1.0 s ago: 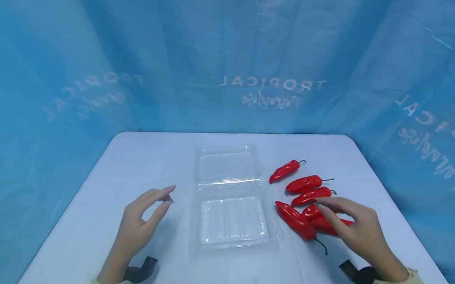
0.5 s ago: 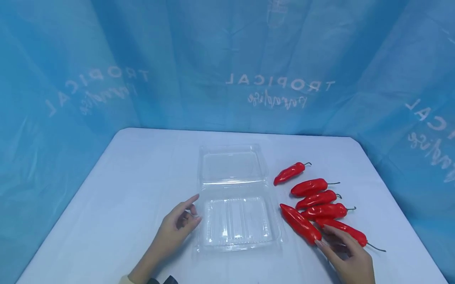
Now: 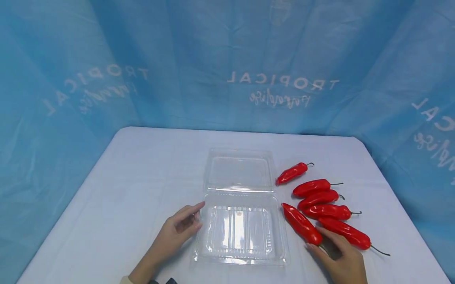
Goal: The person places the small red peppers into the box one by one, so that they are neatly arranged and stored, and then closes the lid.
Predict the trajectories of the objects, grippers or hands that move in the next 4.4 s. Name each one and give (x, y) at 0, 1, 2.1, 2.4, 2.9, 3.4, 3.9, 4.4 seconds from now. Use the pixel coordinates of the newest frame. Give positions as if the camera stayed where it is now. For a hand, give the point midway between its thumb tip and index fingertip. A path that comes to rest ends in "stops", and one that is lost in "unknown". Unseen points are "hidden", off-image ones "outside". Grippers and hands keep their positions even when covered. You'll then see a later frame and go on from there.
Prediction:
red pepper: (302, 224) (257, 229) (234, 252) stops
right hand: (304, 234) (270, 232) (300, 217) (358, 215) (346, 231) (348, 233) (349, 232) (353, 230)

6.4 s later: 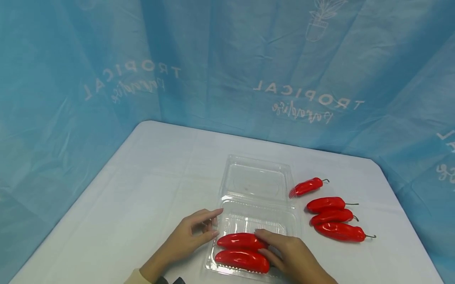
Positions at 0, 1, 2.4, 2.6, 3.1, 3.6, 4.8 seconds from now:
red pepper: (341, 231) (341, 231) (336, 231) (336, 232) (336, 232) (336, 232) (259, 223)
right hand: (249, 244) (361, 213) (347, 230) (346, 230) (346, 231) (347, 230) (274, 219)

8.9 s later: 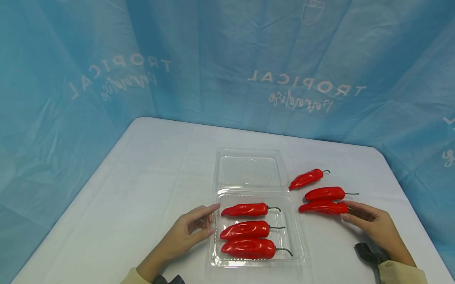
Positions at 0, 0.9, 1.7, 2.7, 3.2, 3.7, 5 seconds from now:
red pepper: (324, 207) (327, 208) (248, 243) (248, 248) stops
red pepper: (325, 194) (325, 194) (325, 194) (325, 194) (325, 194) (325, 195) (317, 204)
right hand: (336, 207) (342, 207) (264, 236) (295, 218) (346, 183) (336, 192) (326, 199)

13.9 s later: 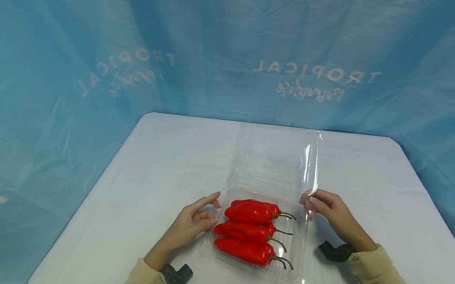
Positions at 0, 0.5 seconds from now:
right hand: (299, 199) (299, 189)

